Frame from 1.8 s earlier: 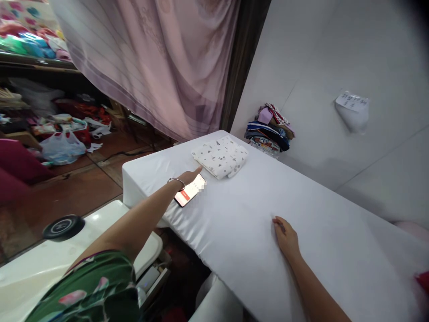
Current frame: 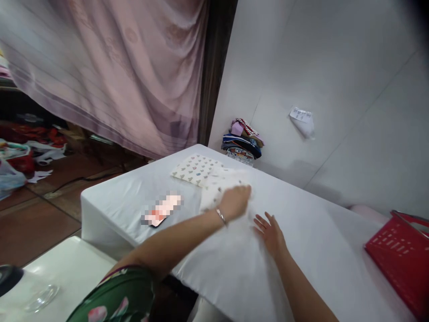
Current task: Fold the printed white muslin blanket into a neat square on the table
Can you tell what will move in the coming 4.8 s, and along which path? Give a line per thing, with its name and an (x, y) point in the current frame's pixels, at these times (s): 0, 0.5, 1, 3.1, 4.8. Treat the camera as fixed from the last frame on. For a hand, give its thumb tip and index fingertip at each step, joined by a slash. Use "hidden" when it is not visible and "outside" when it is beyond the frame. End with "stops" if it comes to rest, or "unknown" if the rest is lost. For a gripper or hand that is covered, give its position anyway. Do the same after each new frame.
printed white muslin blanket: (225, 191) (252, 243) (261, 243) (254, 253) (254, 253)
left hand: (245, 200)/(249, 194) (233, 220)/(229, 214) (259, 244)/(255, 241) outside unknown
right hand: (273, 217)/(263, 212) (284, 249)/(286, 237) (261, 255)/(263, 234) unknown

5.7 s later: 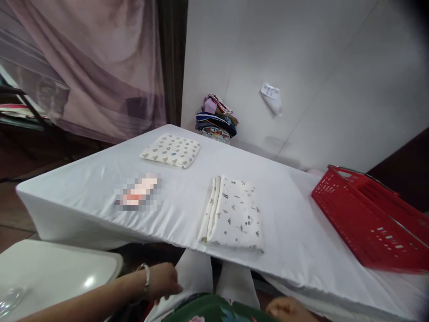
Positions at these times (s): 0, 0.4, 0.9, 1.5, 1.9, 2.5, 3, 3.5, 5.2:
printed white muslin blanket: (233, 213) (233, 213) (239, 200) (239, 197) (249, 207) (243, 209) (248, 211) (244, 215) hidden
red plastic basket: (372, 220) (372, 220) (372, 220) (372, 220) (372, 220) (372, 220) (372, 220) (372, 220) (395, 215)
left hand: (182, 291)/(168, 298) (211, 199)/(205, 198) (224, 192)/(218, 188) (223, 192)/(219, 192) (208, 192)/(206, 189) (212, 186)/(209, 184) (216, 229)/(226, 229) (224, 229)/(238, 220) unknown

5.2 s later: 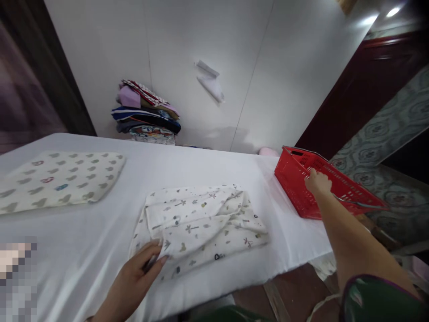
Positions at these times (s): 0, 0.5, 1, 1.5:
printed white muslin blanket: hidden (200, 222) (200, 240) (206, 226)
right hand: (304, 178)/(308, 173) (207, 258)/(200, 234) (217, 267)/(206, 246) (263, 228)/(252, 219)

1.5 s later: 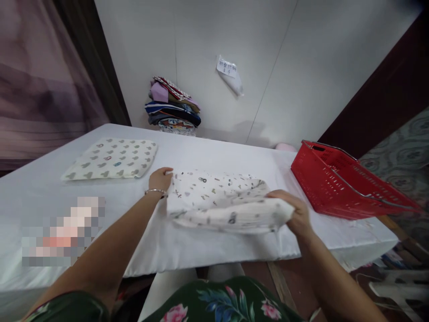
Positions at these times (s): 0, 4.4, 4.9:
printed white muslin blanket: (225, 202) (208, 194) (210, 195)
right hand: (276, 206)/(266, 198) (307, 230)/(306, 233) (248, 164)/(246, 163)

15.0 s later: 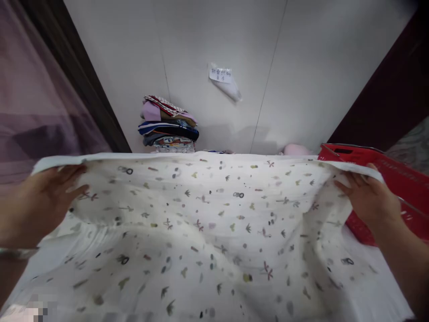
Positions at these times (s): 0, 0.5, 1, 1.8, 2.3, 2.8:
printed white muslin blanket: hidden (209, 227) (211, 197) (212, 200) (215, 243) (225, 251)

